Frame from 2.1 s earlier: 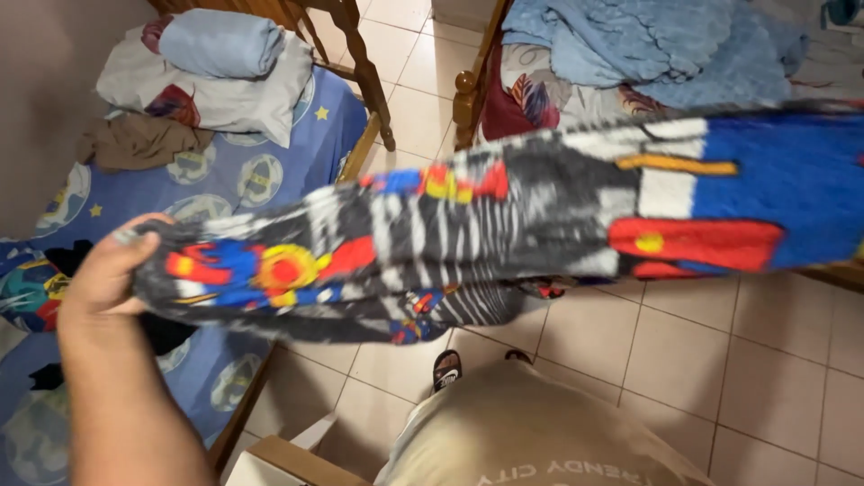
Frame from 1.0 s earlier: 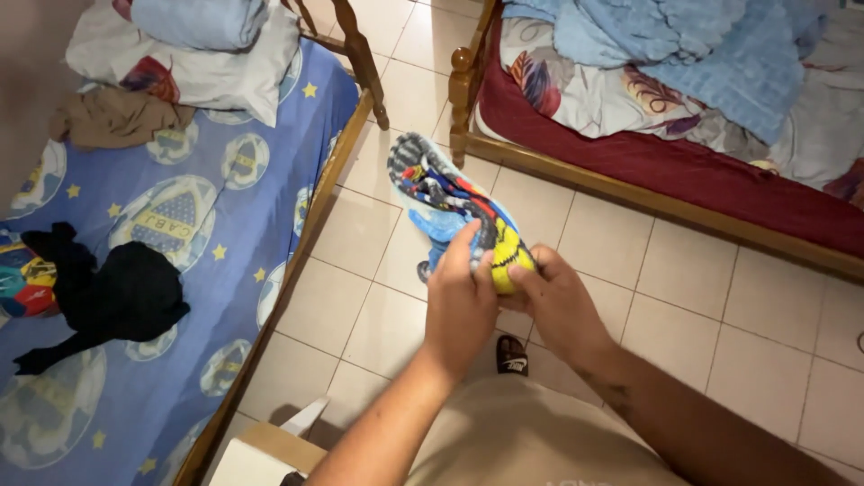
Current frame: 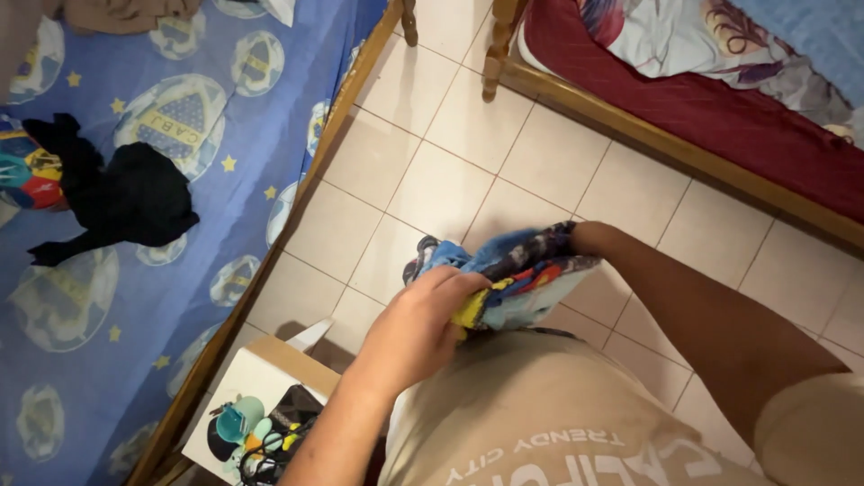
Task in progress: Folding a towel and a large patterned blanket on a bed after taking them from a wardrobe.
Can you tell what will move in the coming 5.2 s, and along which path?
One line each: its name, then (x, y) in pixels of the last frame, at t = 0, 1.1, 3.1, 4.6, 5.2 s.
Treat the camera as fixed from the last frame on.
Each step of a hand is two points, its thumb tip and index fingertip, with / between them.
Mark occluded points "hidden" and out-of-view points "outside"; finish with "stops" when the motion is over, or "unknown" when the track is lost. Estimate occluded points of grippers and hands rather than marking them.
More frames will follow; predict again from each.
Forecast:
cartoon-patterned fleece blanket: (513, 277) (495, 170) outside (175, 92) (153, 81)
left hand: (456, 324)/(487, 281) (323, 219)/(318, 173) unknown
right hand: (567, 248)/(576, 248) (805, 34)/(739, 23) unknown

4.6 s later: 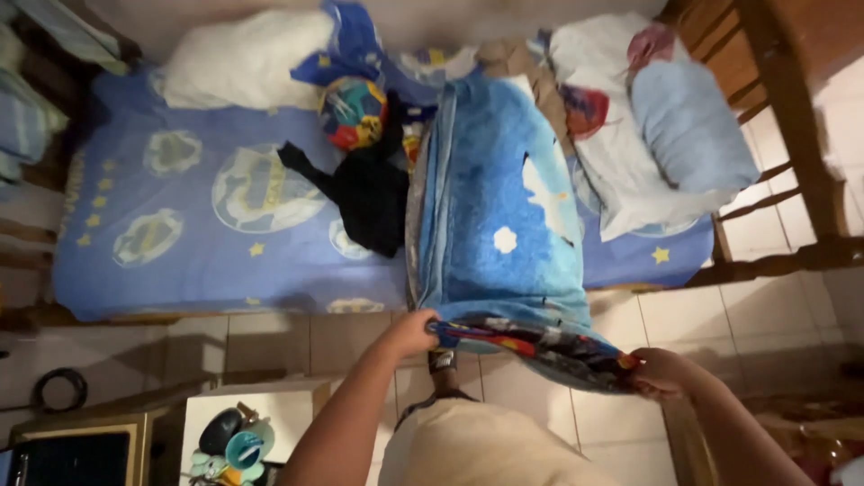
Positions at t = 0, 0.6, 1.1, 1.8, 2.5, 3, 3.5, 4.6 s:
cartoon-patterned fleece blanket: (502, 229) (491, 187) (494, 164) (508, 134) (496, 119) (499, 96) (497, 113) (490, 106)
left hand: (436, 344)/(442, 329) (418, 278)/(415, 284) (457, 135)/(443, 149) (496, 106)/(485, 104) (539, 110)/(532, 97) (559, 96)/(557, 81) (517, 118)/(520, 115) (442, 106)/(433, 102)
right hand: (637, 380)/(630, 381) (585, 265)/(581, 272) (555, 170)/(549, 176) (559, 121)/(551, 132) (553, 116)/(552, 113) (574, 86)/(562, 68) (566, 109)/(556, 97) (557, 98)/(547, 84)

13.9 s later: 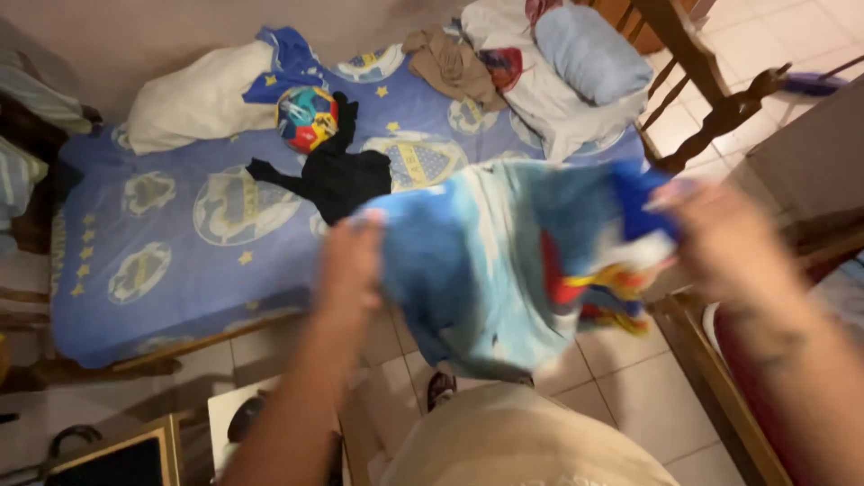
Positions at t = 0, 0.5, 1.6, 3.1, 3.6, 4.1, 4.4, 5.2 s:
cartoon-patterned fleece blanket: (499, 263) (476, 268) (481, 269) (482, 21) outside (466, 182) (478, 216) (442, 162)
left hand: (372, 212)/(354, 222) (541, 323)/(521, 282) (271, 311)/(250, 289) outside outside (397, 283)/(389, 277) (417, 335)/(414, 328) (382, 226)/(375, 227)
right hand: (662, 188)/(660, 187) (527, 303)/(518, 305) (673, 120)/(665, 117) unknown

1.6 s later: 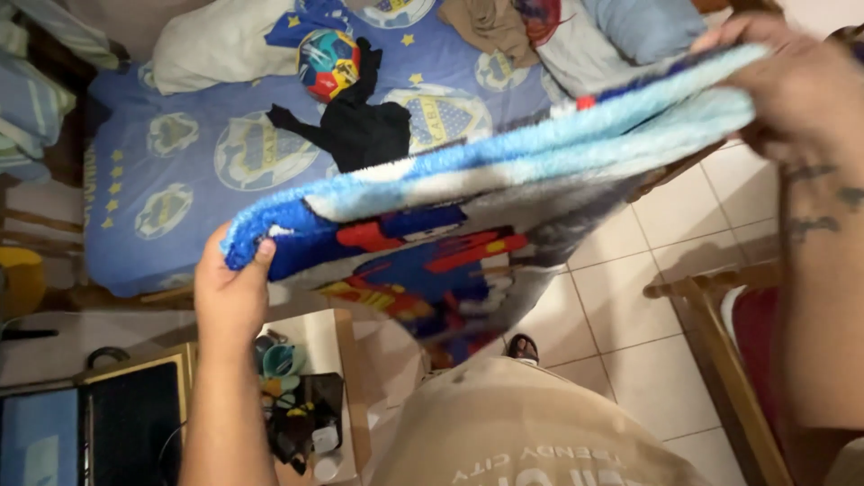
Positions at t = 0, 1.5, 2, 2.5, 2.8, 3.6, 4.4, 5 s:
cartoon-patterned fleece blanket: (473, 216) outside outside (475, 137) (484, 174) (462, 129) (469, 155) (463, 149)
left hand: (263, 240)/(245, 219) outside outside (401, 234)/(394, 227) (416, 287)/(414, 280) (393, 177)/(386, 179) (422, 219)/(406, 234) (407, 216)/(400, 240)

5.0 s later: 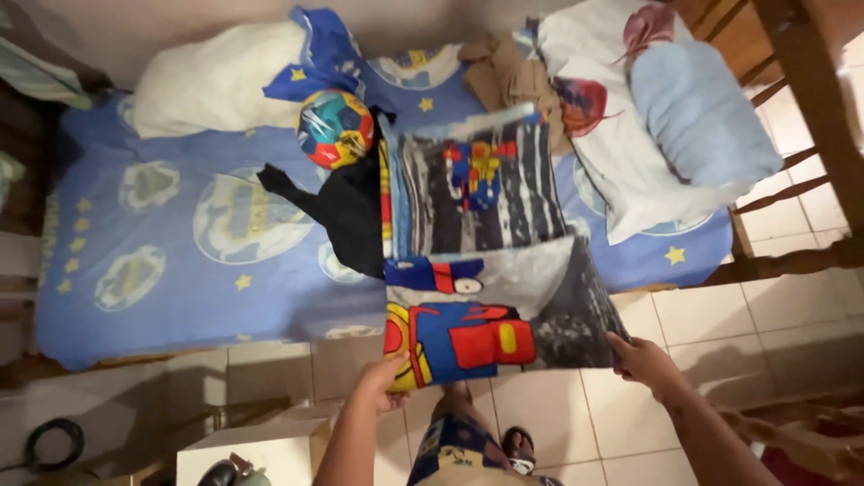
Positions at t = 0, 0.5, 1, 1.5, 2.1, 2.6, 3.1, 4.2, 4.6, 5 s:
cartoon-patterned fleece blanket: (483, 257) (479, 239) (482, 221) (481, 228) (467, 153) (467, 167) (467, 167) (473, 163) (483, 160) (376, 196)
left hand: (414, 351)/(402, 369) (386, 292)/(378, 313) (387, 207)/(371, 219) (391, 264)/(386, 281) (431, 157)/(412, 134) (455, 149)/(453, 119) (459, 160)/(453, 136) (399, 140)/(379, 162) (380, 148)/(361, 162) (282, 252)/(278, 267)
right hand: (609, 333)/(616, 356) (604, 284)/(610, 302) (580, 182)/(588, 193) (567, 242)/(573, 254) (508, 155)/(513, 130) (459, 142)/(460, 118) (461, 161)/(462, 138) (550, 145)/(547, 167) (580, 131)/(575, 143) (444, 112)/(445, 124)

